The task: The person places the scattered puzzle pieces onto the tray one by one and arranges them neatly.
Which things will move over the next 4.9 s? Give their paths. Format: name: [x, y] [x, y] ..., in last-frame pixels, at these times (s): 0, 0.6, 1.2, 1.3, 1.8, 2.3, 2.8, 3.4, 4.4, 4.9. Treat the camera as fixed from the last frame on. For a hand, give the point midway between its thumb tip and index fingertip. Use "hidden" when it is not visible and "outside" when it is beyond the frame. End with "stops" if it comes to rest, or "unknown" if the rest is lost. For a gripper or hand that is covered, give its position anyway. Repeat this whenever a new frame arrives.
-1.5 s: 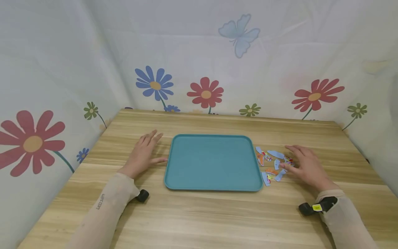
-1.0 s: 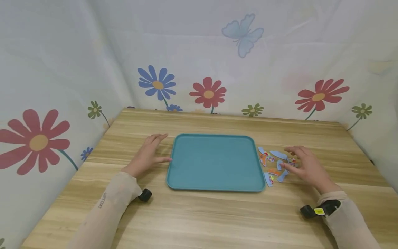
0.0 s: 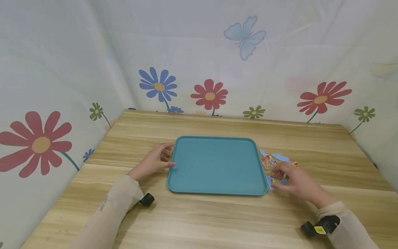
light blue puzzle piece with yellow and red patch: [271, 183] [271, 182] [271, 183] [272, 182] [272, 172] [261, 162] [245, 159] [226, 155] [204, 155] [199, 156]
right hand: [266, 178] [264, 182] [264, 182] [264, 181] [265, 172] [255, 163] [238, 159] [220, 154] [199, 155] [194, 157]

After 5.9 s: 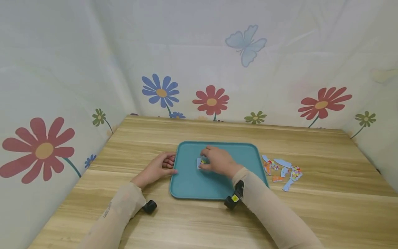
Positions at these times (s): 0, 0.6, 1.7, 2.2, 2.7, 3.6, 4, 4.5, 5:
right hand: [197, 161] [207, 154] [250, 156] [259, 161] [260, 167] [261, 167] [260, 168] [261, 168] [263, 163]

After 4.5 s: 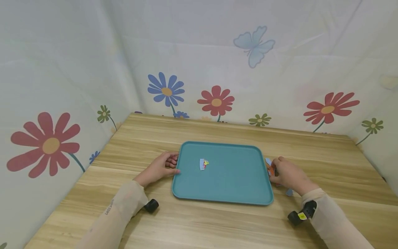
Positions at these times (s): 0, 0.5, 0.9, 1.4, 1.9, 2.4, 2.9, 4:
orange triangular puzzle piece with blue edge: [271, 170] [274, 166] [271, 159] [256, 153] [240, 154] [226, 159] [216, 162] [213, 165]
right hand: [265, 171] [268, 166] [265, 158] [252, 154] [236, 154] [221, 160] [213, 163] [210, 165]

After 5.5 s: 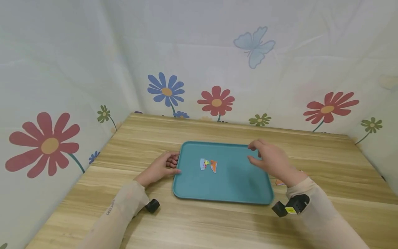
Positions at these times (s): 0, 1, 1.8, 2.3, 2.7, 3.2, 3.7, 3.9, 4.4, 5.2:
small orange puzzle piece: [280, 183] hidden [281, 180] [281, 180] [281, 180] [281, 178] [281, 179] [281, 179] [281, 179] [275, 166]
right hand: [244, 153] [270, 174] [272, 181] [271, 181] [272, 181] [273, 180] [273, 181] [274, 181] [275, 180] [268, 169]

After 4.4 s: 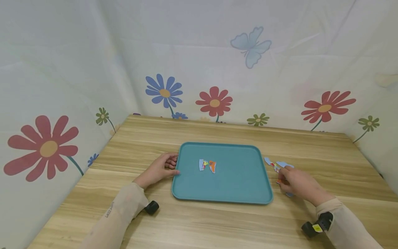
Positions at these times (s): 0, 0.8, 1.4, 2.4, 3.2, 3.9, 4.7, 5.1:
small orange puzzle piece: [280, 179] [274, 167] [258, 158] [232, 162] [223, 165] [223, 166] stops
right hand: [274, 181] [267, 169] [251, 162] [226, 163] [219, 164] [219, 164] [233, 155] [242, 150]

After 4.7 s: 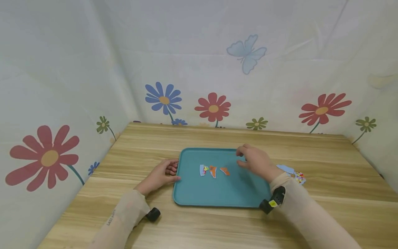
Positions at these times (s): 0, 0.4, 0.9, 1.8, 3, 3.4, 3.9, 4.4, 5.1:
long light blue puzzle piece with red pattern: hidden hidden hidden [269, 165] [270, 166] [270, 166] [271, 163] [268, 160] [254, 163]
right hand: [233, 159] [241, 154] [253, 156] [264, 166] [267, 168] [267, 168] [267, 165] [264, 162] [251, 165]

